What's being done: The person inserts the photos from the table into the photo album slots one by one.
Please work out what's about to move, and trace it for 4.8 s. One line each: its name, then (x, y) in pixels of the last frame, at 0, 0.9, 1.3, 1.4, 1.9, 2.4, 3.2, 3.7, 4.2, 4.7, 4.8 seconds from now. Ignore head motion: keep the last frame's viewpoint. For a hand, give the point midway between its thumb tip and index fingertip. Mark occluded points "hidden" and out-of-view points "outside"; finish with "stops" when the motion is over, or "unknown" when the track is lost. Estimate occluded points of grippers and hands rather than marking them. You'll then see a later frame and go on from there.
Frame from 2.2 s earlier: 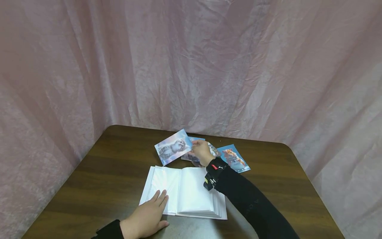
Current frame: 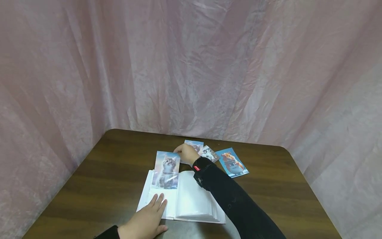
pastel kitten photo: (166, 170) (164, 181) (163, 184) (163, 184) (163, 185) (162, 186) (161, 191) stops
right hand: (174, 154) (172, 164) (173, 166) (172, 166) (167, 166) (167, 168) (166, 172) (165, 173) (167, 172) (184, 155) unknown

